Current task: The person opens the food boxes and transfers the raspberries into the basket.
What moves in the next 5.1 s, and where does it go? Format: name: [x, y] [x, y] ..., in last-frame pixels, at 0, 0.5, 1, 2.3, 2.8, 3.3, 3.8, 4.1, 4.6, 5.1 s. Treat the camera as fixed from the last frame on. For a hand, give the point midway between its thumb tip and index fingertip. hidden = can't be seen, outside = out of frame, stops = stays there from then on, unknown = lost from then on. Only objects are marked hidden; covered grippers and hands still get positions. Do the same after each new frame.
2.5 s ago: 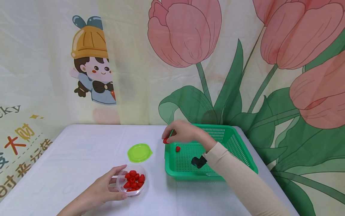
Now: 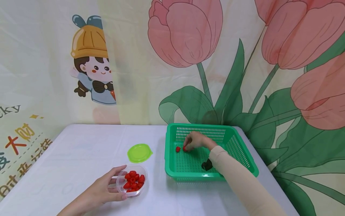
right hand: [176, 147] [176, 147] [179, 144] [150, 153] [138, 160] [130, 167] [127, 170] [126, 171] [126, 172] [125, 174]

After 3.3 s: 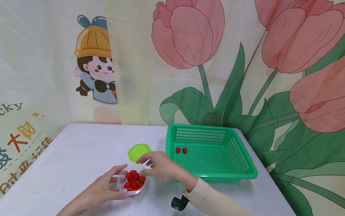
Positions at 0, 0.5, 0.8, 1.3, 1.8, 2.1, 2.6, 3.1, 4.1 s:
red raspberry: [133, 173] [133, 173] [133, 173] [133, 173] [133, 173] [133, 173] [135, 177] [136, 176] [146, 162]
right hand: [131, 167] [128, 169] [127, 170] [127, 171] [125, 173] [126, 174] [126, 176] [125, 176] [136, 162]

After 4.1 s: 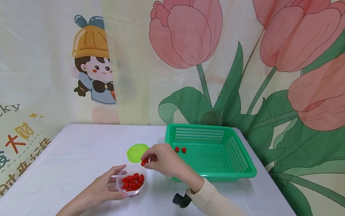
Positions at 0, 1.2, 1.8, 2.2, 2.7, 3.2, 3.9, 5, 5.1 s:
red raspberry: [144, 162] [186, 134] [189, 144] [190, 147] [191, 150] stops
right hand: [135, 162] [177, 134] [180, 143] [181, 147] [181, 149] [182, 147] [178, 139] [150, 153] [148, 154]

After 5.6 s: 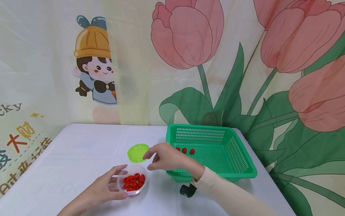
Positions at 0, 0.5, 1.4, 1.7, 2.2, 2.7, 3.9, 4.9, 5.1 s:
right hand: [138, 163] [132, 170] [125, 177] [125, 180] [123, 181] [122, 183] [122, 184] stops

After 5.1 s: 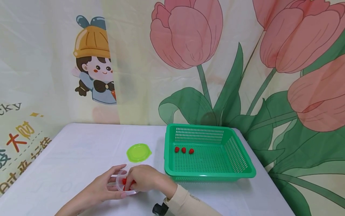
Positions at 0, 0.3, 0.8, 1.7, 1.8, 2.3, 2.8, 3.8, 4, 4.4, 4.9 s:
red raspberry: hidden hidden hidden hidden hidden hidden [133, 180] [180, 141] [187, 141] [196, 143] [199, 149]
right hand: [121, 186] [119, 184] [118, 186] [117, 185] [118, 185] [120, 184] [126, 176] [172, 140] [178, 139] [187, 141] [190, 146]

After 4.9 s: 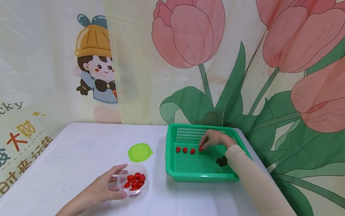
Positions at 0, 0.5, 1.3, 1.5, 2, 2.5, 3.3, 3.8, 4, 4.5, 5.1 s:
right hand: [192, 146] [191, 149] [177, 143] [170, 146] [149, 159] [133, 171] [126, 181] [126, 186] [125, 187] [125, 188] [125, 185]

